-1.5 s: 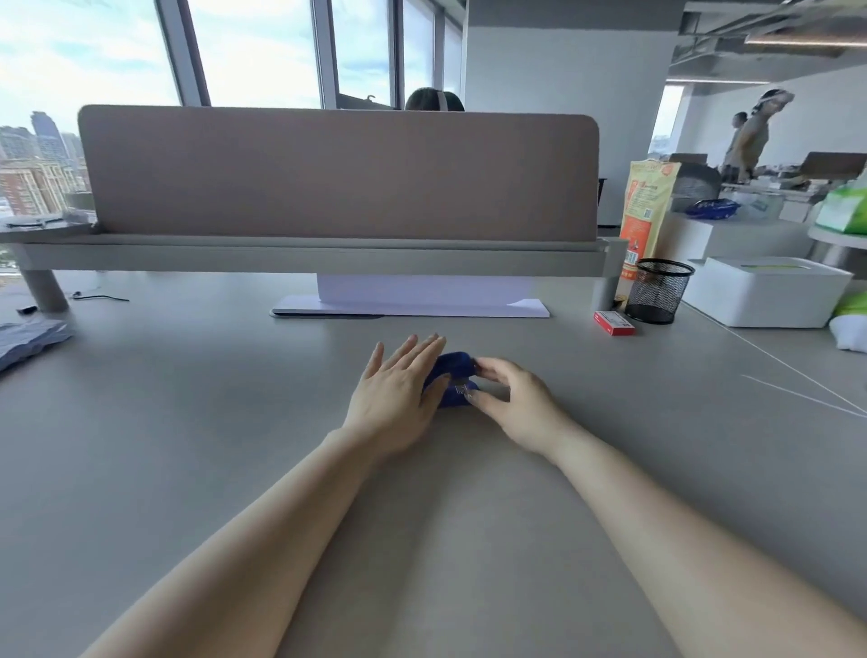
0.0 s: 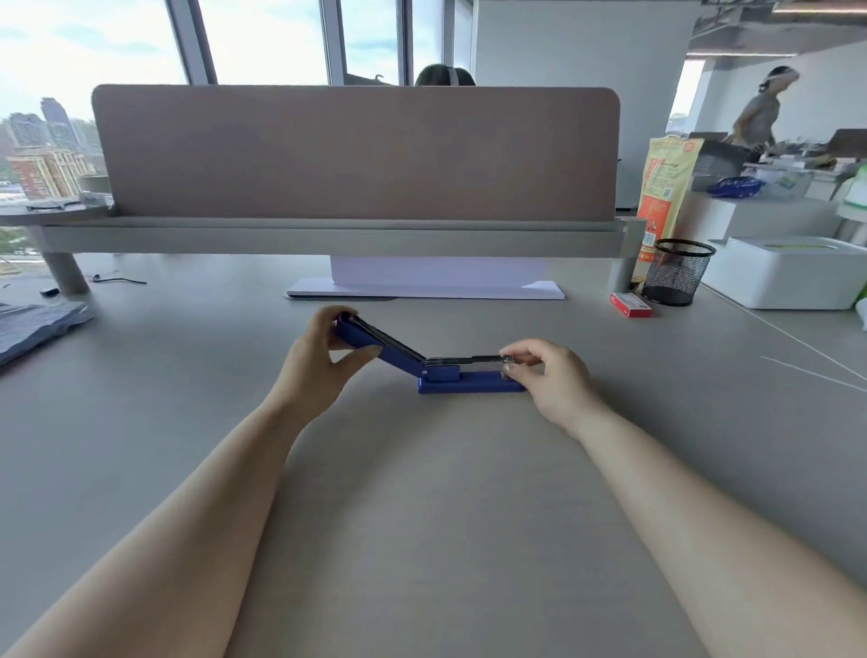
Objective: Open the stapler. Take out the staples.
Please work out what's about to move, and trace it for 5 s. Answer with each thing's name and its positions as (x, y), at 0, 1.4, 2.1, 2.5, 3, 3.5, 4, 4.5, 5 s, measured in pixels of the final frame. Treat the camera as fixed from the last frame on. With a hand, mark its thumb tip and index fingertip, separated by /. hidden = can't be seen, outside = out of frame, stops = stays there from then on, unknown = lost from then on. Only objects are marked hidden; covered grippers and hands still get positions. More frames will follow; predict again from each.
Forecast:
blue stapler: (436, 372) (413, 361) stops
red and white staple box: (630, 305) (630, 305) (630, 305) (633, 304) (683, 379) (669, 384) (663, 386) (653, 394) (653, 396)
left hand: (376, 351)/(357, 320) (550, 391)/(534, 339) (627, 383)/(610, 351) (626, 385)/(610, 353) (622, 388)/(602, 365) (640, 391)/(632, 348) (636, 396)/(637, 336) (647, 403)/(634, 355) (636, 397)/(630, 372)
right hand: (506, 365)/(498, 355) (613, 374)/(609, 352) (642, 335)/(658, 311) (630, 323)/(637, 307) (692, 397)/(684, 388) (685, 398)/(690, 386) (673, 404)/(685, 378) (674, 417)/(684, 377) (694, 419)/(704, 389)

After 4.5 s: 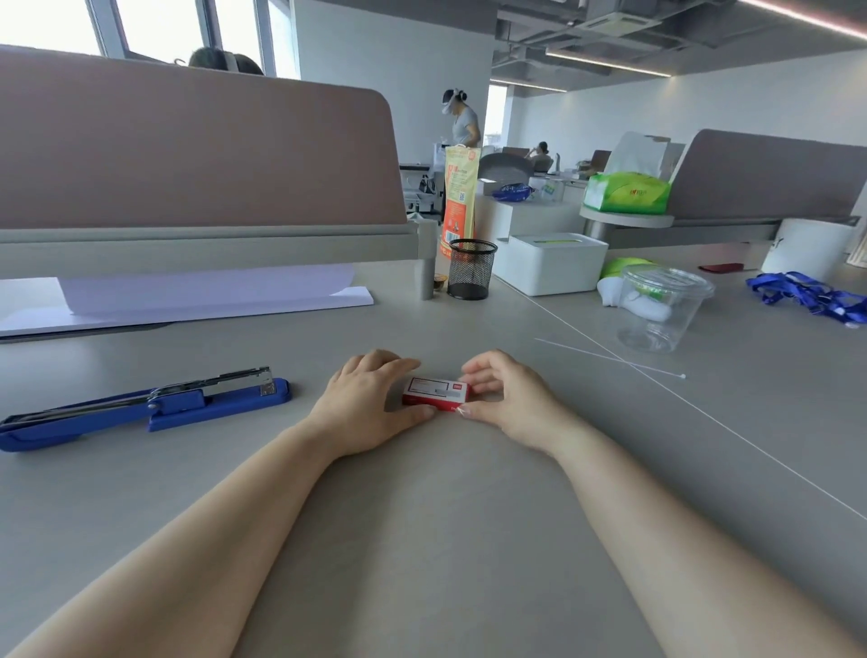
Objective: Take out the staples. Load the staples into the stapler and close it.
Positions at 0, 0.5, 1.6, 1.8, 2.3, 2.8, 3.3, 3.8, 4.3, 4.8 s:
silver strip of staples: hidden hidden hidden hidden (480, 388) (523, 403) (488, 402) (483, 387) (279, 429) (257, 411)
left hand: (431, 403)/(421, 356) (422, 399)/(419, 374) (422, 404)/(417, 373) (421, 403)/(416, 374) (421, 399)/(417, 373) (421, 398)/(415, 370) (423, 398)/(417, 375) (423, 399)/(412, 362) (177, 419)/(169, 374) (160, 420)/(138, 371)
right hand: (457, 411)/(462, 372) (474, 410)/(478, 379) (476, 393)/(470, 382) (474, 391)/(470, 382) (478, 379)/(481, 369) (519, 381)/(491, 386) (494, 386)/(461, 384) (482, 372)/(462, 362) (279, 416)/(262, 418) (252, 422)/(248, 413)

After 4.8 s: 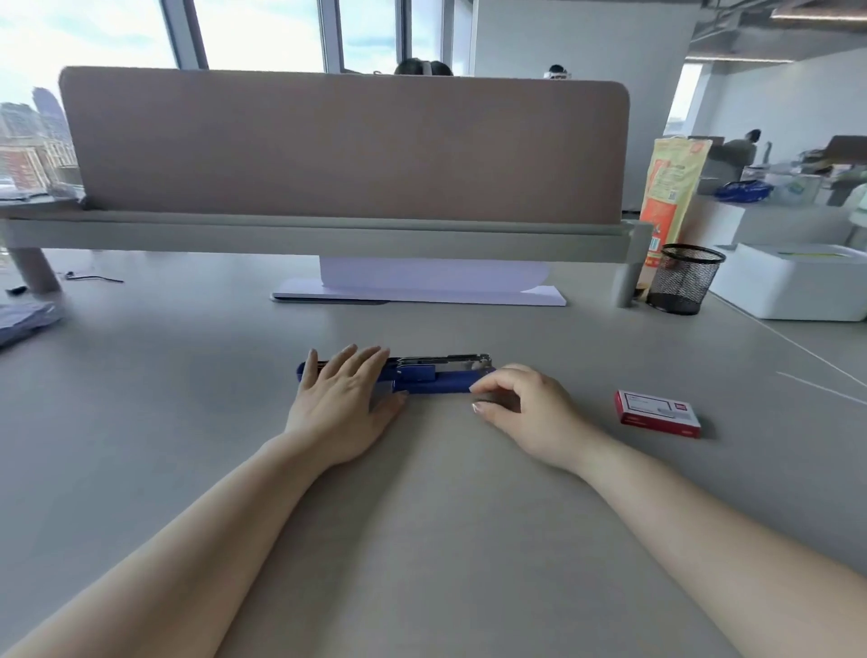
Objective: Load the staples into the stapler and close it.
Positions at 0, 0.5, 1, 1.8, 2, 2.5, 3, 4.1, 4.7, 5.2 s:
blue stapler: (402, 376) (412, 390) (421, 394) (422, 394) (422, 394) (415, 393) (419, 390) (479, 385) (480, 387) (484, 391)
silver strip of staples: (484, 394) (467, 373) (480, 380) (481, 382) (483, 381) (479, 375) (479, 375) hidden hidden hidden
left hand: (405, 386)/(388, 341) (403, 387)/(395, 362) (417, 395)/(408, 375) (420, 397)/(408, 375) (419, 397)/(407, 375) (393, 393)/(369, 354) (373, 385)/(336, 361) (467, 419)/(469, 353) (467, 419)/(470, 356) (507, 444)/(456, 355)
right hand: (476, 404)/(471, 394) (480, 392)/(473, 390) (481, 380)/(476, 374) (483, 385)/(478, 374) (484, 384)/(477, 370) (493, 388)/(497, 366) (502, 382)/(499, 377) (529, 396)/(504, 343) (549, 395)/(520, 347) (653, 441)/(645, 413)

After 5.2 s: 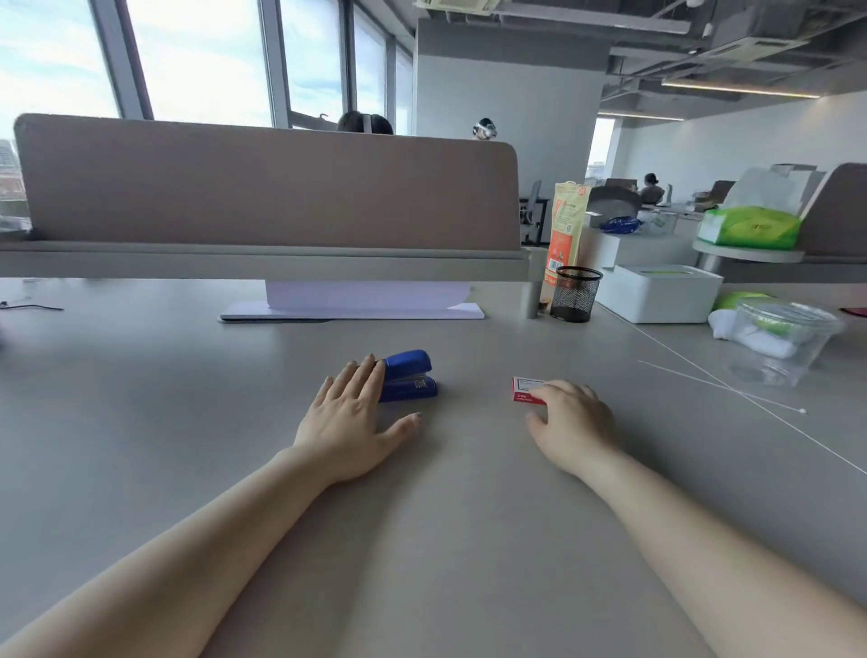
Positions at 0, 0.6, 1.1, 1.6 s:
blue stapler: (401, 376) (409, 327) (410, 310) (405, 306)
red and white staple box: (534, 391) (470, 339) (456, 319) (459, 318)
left hand: (417, 413)/(381, 352) (417, 350)/(394, 313) (418, 328)/(398, 298) (404, 306)/(387, 278)
right hand: (533, 409)/(531, 391) (488, 356)/(466, 341) (478, 330)/(452, 316) (493, 311)/(470, 301)

